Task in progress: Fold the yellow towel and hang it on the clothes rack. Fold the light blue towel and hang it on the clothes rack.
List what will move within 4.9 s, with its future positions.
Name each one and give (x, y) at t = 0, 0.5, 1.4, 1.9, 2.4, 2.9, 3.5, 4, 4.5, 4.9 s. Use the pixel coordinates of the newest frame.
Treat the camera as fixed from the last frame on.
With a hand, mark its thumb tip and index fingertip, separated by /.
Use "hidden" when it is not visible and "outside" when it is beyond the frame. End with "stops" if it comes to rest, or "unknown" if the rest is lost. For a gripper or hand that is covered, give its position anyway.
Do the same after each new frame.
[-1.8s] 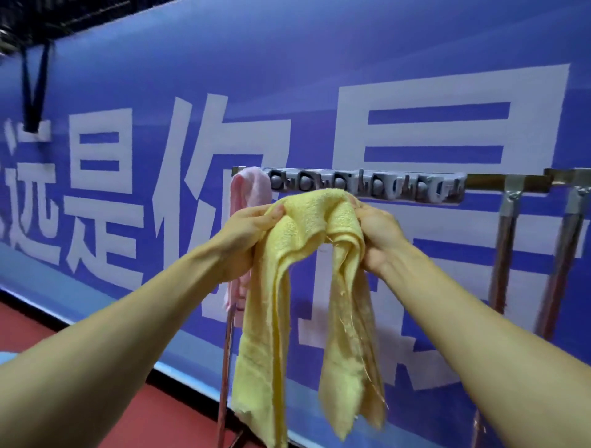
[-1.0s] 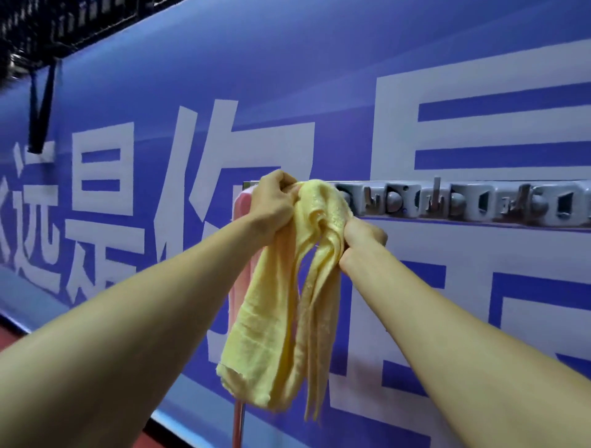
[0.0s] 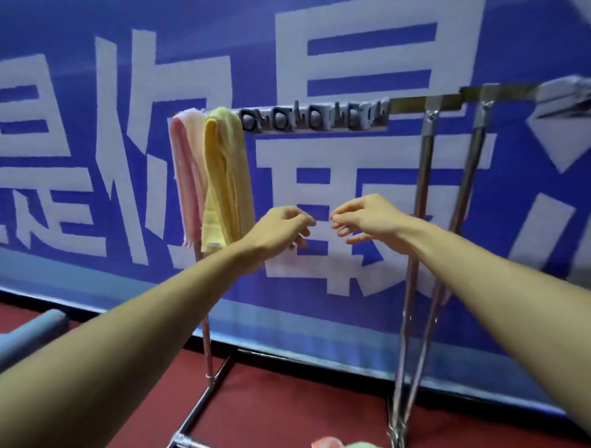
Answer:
left hand: (309, 219)/(316, 227) (408, 420)/(418, 427) outside outside outside (406, 446)/outside (358, 360)/(371, 370) (386, 382)/(394, 394) (389, 382)/(401, 394) (331, 356)/(341, 360)
right hand: (334, 218)/(330, 221) (462, 417)/(462, 423) outside outside outside (420, 423)/(417, 418) (432, 446)/outside outside/(423, 420) (424, 446)/outside outside

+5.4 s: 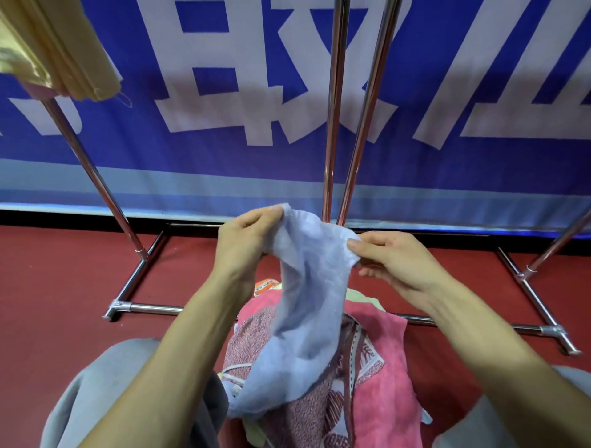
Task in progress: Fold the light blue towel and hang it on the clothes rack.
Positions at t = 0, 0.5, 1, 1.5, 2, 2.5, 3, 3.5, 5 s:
light blue towel: (303, 314) (307, 334) (305, 344) (309, 345) (313, 344) (321, 334) (316, 332) (314, 288) (327, 228)
left hand: (284, 211)/(290, 210) (320, 239)/(323, 239) (327, 252)/(326, 250) (322, 276)/(332, 242) (320, 286)/(321, 277) (317, 275)/(297, 283) (297, 235)/(286, 240) (270, 124)/(277, 115) outside
right hand: (346, 247)/(344, 251) (337, 255)/(332, 256) (319, 278)/(326, 268) (341, 264)/(336, 259) (364, 253)/(361, 252) (376, 232)/(372, 229) (385, 228)/(388, 223) (402, 135)/(419, 124) outside

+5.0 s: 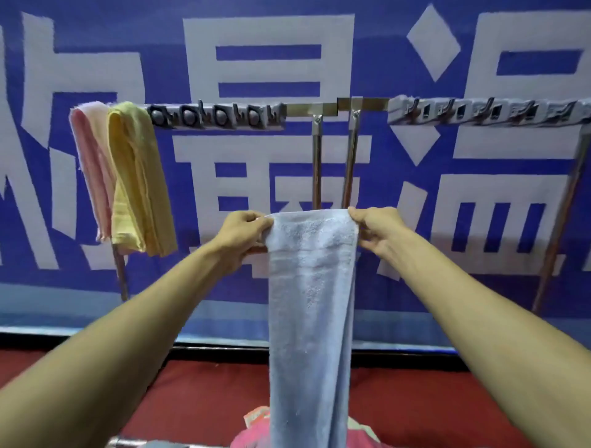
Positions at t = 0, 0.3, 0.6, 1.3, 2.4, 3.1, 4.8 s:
light blue towel: (309, 342) (321, 408) (323, 427) (326, 435) (323, 428) (305, 342) (287, 298)
left hand: (270, 221)/(277, 226) (294, 310)/(299, 312) (301, 343)/(298, 346) (318, 347)/(322, 344) (319, 344)/(318, 350) (296, 215)/(300, 221) (218, 179)/(217, 177)
right hand: (345, 213)/(347, 215) (345, 313)/(348, 312) (340, 347)/(337, 346) (323, 343)/(321, 346) (341, 334)/(335, 333) (323, 202)/(325, 192) (302, 259)/(298, 251)

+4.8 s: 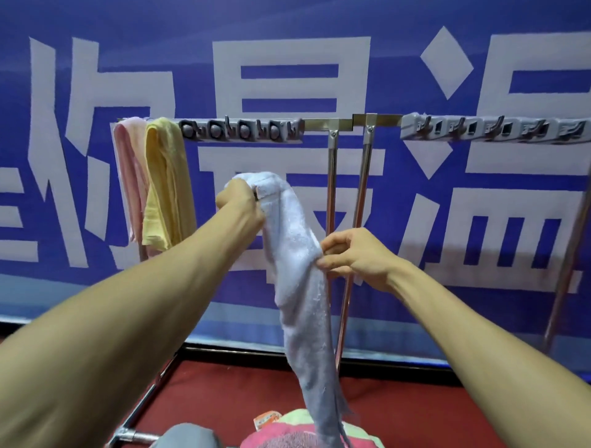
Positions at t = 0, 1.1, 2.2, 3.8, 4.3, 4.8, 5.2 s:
light blue towel: (303, 300) (324, 268) (278, 224) (211, 165) (195, 189) (243, 255) (243, 255)
left hand: (244, 190)/(242, 188) (321, 223)/(333, 233) (285, 191)/(287, 212) unknown
right hand: (318, 265)/(314, 257) (369, 236)/(371, 233) (304, 161)/(290, 172) (213, 145)/(219, 158) (214, 157)/(214, 162) (285, 231)/(284, 233) (370, 355)/(368, 358)

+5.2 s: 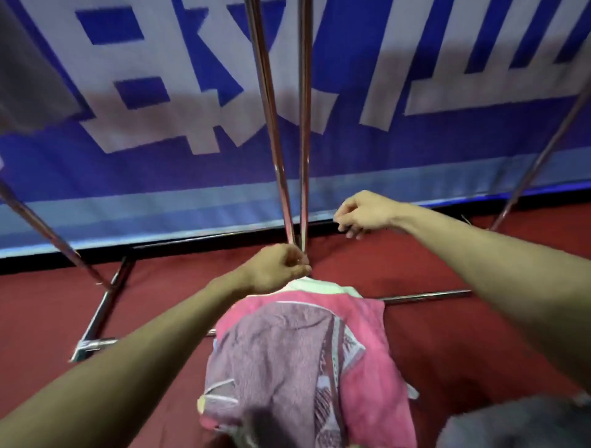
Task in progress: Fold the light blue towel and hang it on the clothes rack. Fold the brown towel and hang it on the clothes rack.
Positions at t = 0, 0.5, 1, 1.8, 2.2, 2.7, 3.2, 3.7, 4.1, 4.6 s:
brown towel with leaf pattern: (272, 369) (289, 382) (281, 376) (263, 341) (273, 340) (247, 327) (246, 312) (254, 320) (260, 327) (260, 332)
left hand: (309, 269)/(305, 270) (318, 329)/(323, 328) (297, 308)/(303, 309) (280, 237)/(289, 227) (296, 233)/(299, 238) (177, 180)/(192, 189) (149, 220)/(148, 222) (230, 201)/(240, 201) (280, 224)/(283, 216) (291, 238)/(293, 218)
right hand: (340, 221)/(338, 225) (343, 320)/(347, 329) (335, 310)/(338, 313) (282, 223)/(285, 222) (295, 233)/(310, 212) (290, 256)/(303, 259) (318, 267)/(326, 262) (300, 218)/(296, 215) (292, 231)/(295, 231) (291, 225)/(286, 228)

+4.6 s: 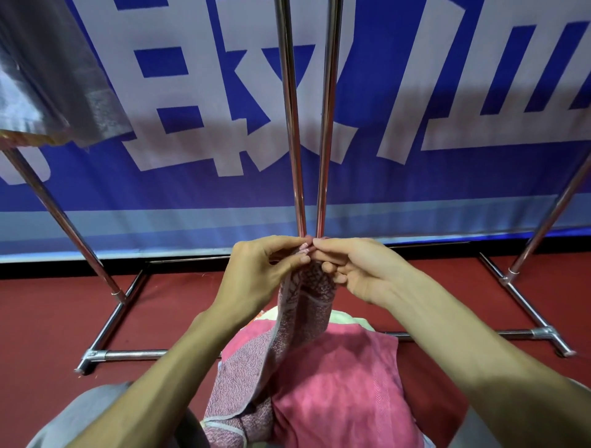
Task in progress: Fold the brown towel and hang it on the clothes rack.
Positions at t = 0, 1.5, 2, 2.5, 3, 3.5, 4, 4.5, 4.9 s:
brown towel with leaf pattern: (272, 346) (255, 333) (253, 326) (247, 306) (277, 83) (286, 103) (248, 239) (285, 268) (293, 320)
left hand: (309, 256)/(312, 237) (243, 212)/(253, 217) (228, 205)/(237, 209) (216, 141)/(223, 139) unknown
right hand: (310, 244)/(305, 247) (307, 277)/(320, 284) (323, 236)/(329, 226) (338, 152)/(339, 151) outside unknown

